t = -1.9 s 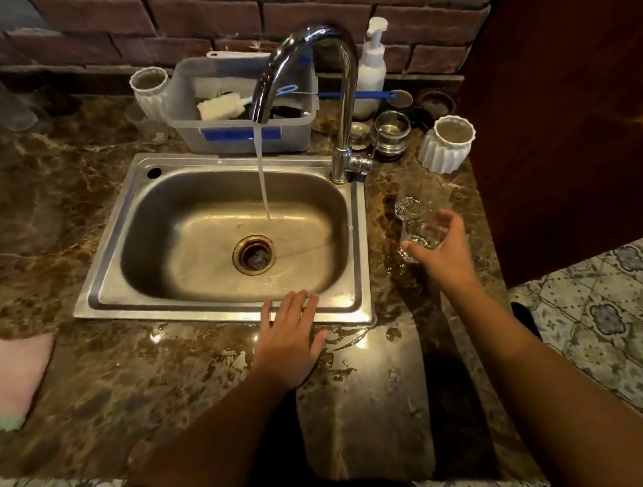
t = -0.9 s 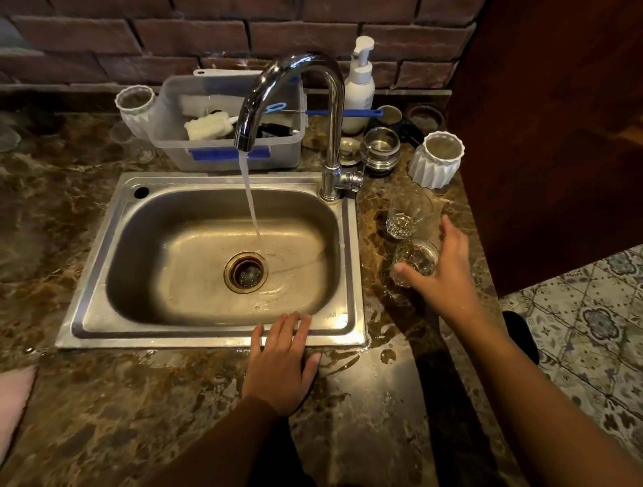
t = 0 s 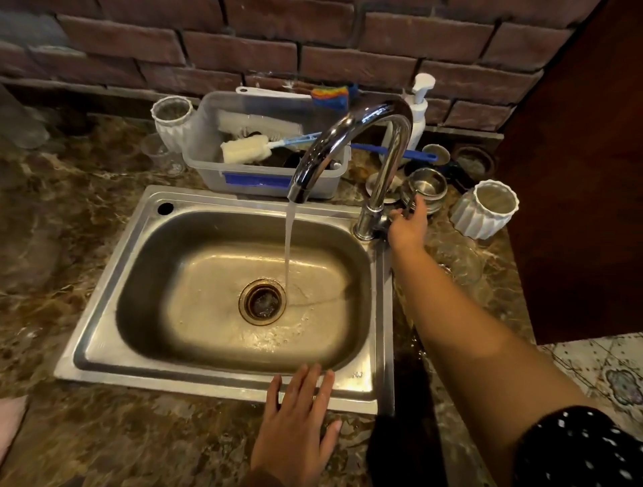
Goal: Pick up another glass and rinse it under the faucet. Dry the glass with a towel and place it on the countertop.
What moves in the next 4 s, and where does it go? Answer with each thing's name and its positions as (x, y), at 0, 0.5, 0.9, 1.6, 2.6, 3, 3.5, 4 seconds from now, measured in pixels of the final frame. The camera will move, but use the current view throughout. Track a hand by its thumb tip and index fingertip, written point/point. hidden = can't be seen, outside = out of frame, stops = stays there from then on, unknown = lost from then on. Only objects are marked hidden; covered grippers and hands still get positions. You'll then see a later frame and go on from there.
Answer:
pink and green towel: (9, 422) (9, 422) (9, 422) (9, 422) (32, 420) (36, 419) outside outside
left hand: (338, 431)/(325, 387) (337, 431)/(323, 388) (335, 426)/(325, 382) (330, 418)/(329, 370) outside outside outside outside
right hand: (393, 213)/(414, 195) (393, 215)/(413, 193) (395, 217)/(414, 191) (341, 296)/(348, 269) outside outside outside unknown

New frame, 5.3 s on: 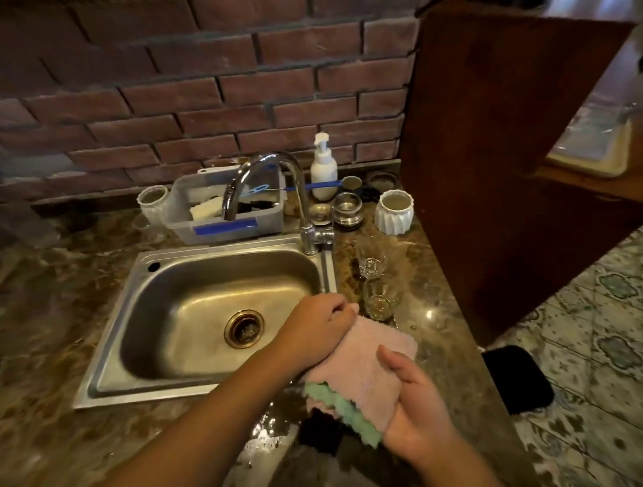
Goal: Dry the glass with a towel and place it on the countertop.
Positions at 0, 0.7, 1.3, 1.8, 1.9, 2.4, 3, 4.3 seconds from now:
clear drinking glass: (380, 299) (389, 299) (365, 299) (303, 332) (276, 348) (200, 357) (174, 323) (164, 334)
pink and green towel: (360, 377) (433, 345) (428, 307) (315, 331) (274, 355) (71, 454) (27, 381) (81, 381)
left hand: (355, 305)/(344, 327) (392, 313)/(396, 280) (378, 311)/(383, 272) (295, 363)/(323, 283) (254, 387)/(298, 311) (138, 375)/(189, 316) (149, 331)/(161, 286) (135, 328)/(144, 308)
right hand: (357, 365)/(328, 349) (436, 353)/(425, 358) (414, 313)/(400, 309) (331, 273)/(288, 282) (300, 279)/(257, 292) (166, 351)/(167, 328) (125, 387)/(143, 292) (125, 370)/(169, 278)

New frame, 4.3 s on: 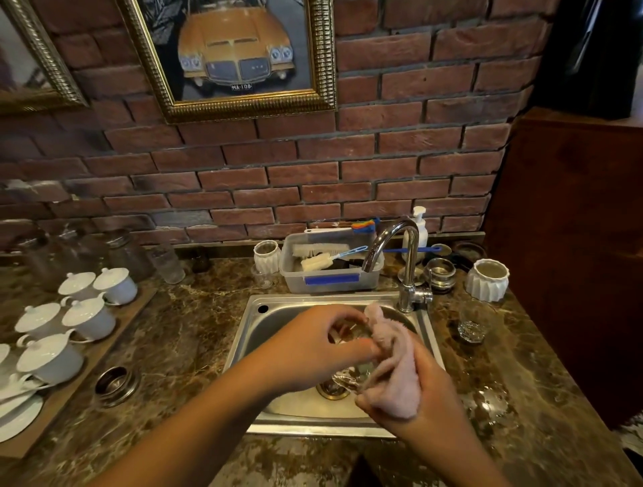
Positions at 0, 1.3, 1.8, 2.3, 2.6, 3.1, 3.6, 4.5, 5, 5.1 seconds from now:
clear drinking glass: (355, 356) (342, 355) (351, 368) (347, 353) (342, 364) (335, 327) (332, 337) (287, 366) (285, 367) (291, 369)
pink and green towel: (394, 365) (378, 366) (383, 364) (382, 345) (378, 354) (373, 338) (373, 381) (325, 332) (323, 363) (328, 365)
left hand: (386, 340)/(385, 327) (361, 340)/(360, 331) (351, 328)/(365, 311) (365, 323)/(368, 311) (346, 325)/(349, 288) (368, 352)/(334, 304) (353, 364)/(317, 299) (293, 351)/(303, 329) (284, 342)/(298, 334) (280, 344)/(298, 339)
right hand: (349, 378)/(378, 309) (342, 417)/(367, 327) (353, 395)/(342, 338) (347, 391)/(346, 328) (344, 383)/(332, 337) (333, 390)/(345, 325) (343, 388)/(327, 362) (294, 356)/(297, 332) (284, 386)/(276, 368) (289, 380)/(279, 362)

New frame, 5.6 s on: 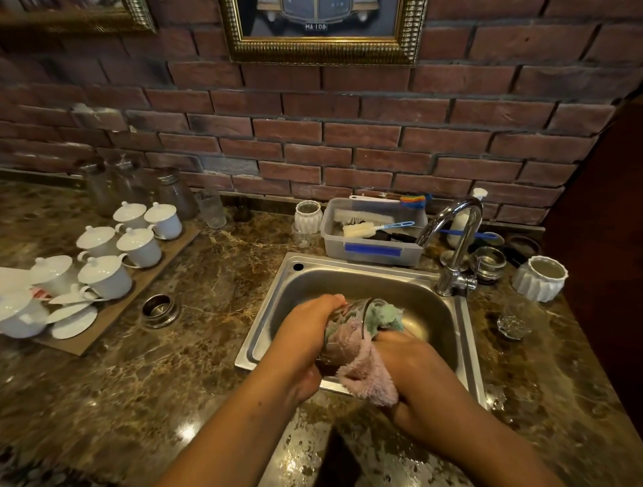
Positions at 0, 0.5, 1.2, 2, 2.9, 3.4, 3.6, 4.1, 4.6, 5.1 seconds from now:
clear drinking glass: (350, 333) (359, 318) (361, 328) (352, 344) (284, 369) (208, 379) (195, 378) stops
pink and green towel: (370, 362) (395, 323) (393, 328) (384, 328) (316, 331) (227, 352) (214, 356) (213, 359) (223, 366) (297, 393)
left hand: (347, 296)/(362, 303) (337, 286)/(359, 288) (347, 306)/(360, 303) (348, 324)/(356, 312) (301, 371)/(286, 327) (213, 406)/(205, 354) (202, 406)/(191, 358) (200, 400)/(190, 358) (195, 396)/(163, 345) (306, 370)/(314, 344)
right hand: (361, 384)/(347, 385) (356, 334)/(340, 321) (357, 324)/(347, 326) (354, 332)/(347, 340) (306, 338)/(296, 334) (217, 372)/(204, 359) (206, 373)/(196, 363) (201, 377)/(203, 359) (217, 379)/(217, 361) (308, 397)/(280, 371)

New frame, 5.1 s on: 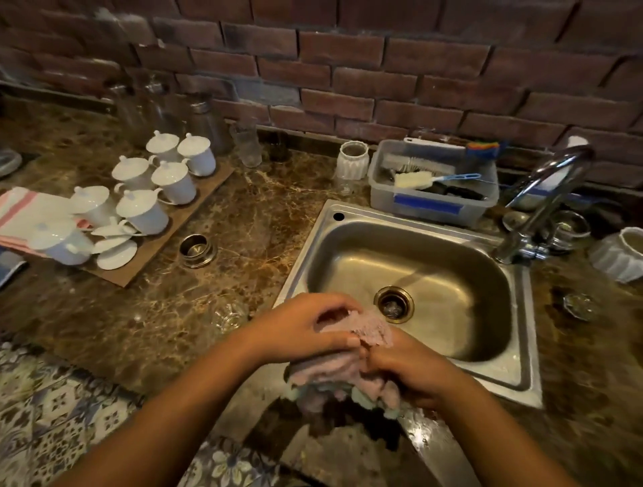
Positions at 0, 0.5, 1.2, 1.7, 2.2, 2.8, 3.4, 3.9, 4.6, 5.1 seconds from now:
clear drinking glass: (584, 303) (584, 303) (593, 297) (579, 303) (570, 314) (544, 335) (513, 359) (517, 317) (494, 318) (504, 309)
pink and green towel: (347, 362) (492, 364) (627, 376) (631, 382) outside (621, 343) (604, 371) (639, 335) (593, 325) (612, 319)
left hand: (358, 338)/(366, 310) (496, 328)/(498, 310) (619, 313)/(622, 293) (605, 309)/(631, 291) (624, 328)/(628, 290) outside/(628, 315) (620, 351)/(620, 320) (624, 311)/(570, 294) (578, 299)/(562, 272) (595, 302)/(558, 283)
right hand: (360, 368)/(329, 335) (506, 359)/(471, 328) (642, 377)/(612, 362) outside/(619, 364) outside (632, 318)/(550, 301) (596, 353)/(531, 297) (546, 366)/(565, 306) (527, 356)/(506, 302) (532, 366)/(520, 318)

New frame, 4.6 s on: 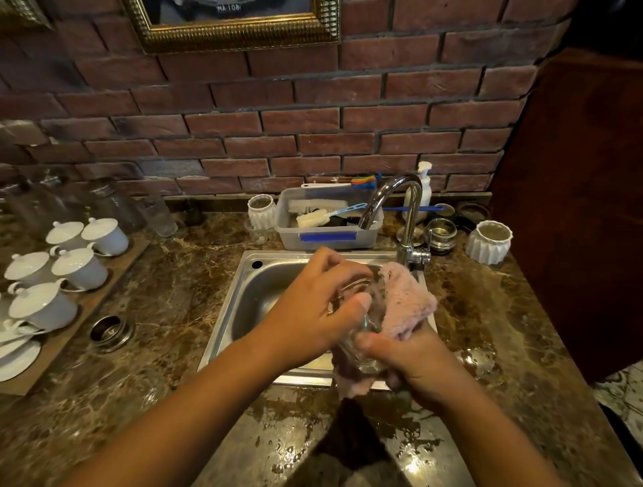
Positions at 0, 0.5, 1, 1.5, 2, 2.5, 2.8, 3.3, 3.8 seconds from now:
clear drinking glass: (362, 323) (360, 312) (364, 330) (354, 299) (358, 346) (345, 317) (352, 345) (340, 298) (334, 296)
pink and green towel: (401, 309) (397, 301) (403, 313) (393, 306) (390, 353) (384, 321) (397, 329) (394, 312) (395, 309)
left hand: (367, 294)/(377, 274) (376, 293)/(372, 283) (371, 289)/(383, 271) (374, 278)/(369, 278) (364, 306)/(380, 293) (368, 300)/(368, 290) (360, 304)/(375, 280) (385, 318)/(331, 282) (368, 320)/(322, 267)
right hand: (353, 347)/(351, 308) (352, 355)/(345, 319) (364, 357)/(349, 330) (339, 357)/(343, 315) (345, 360)/(312, 353) (332, 374)/(331, 331) (351, 379)/(327, 333) (340, 355)/(354, 311) (336, 350)/(335, 316)

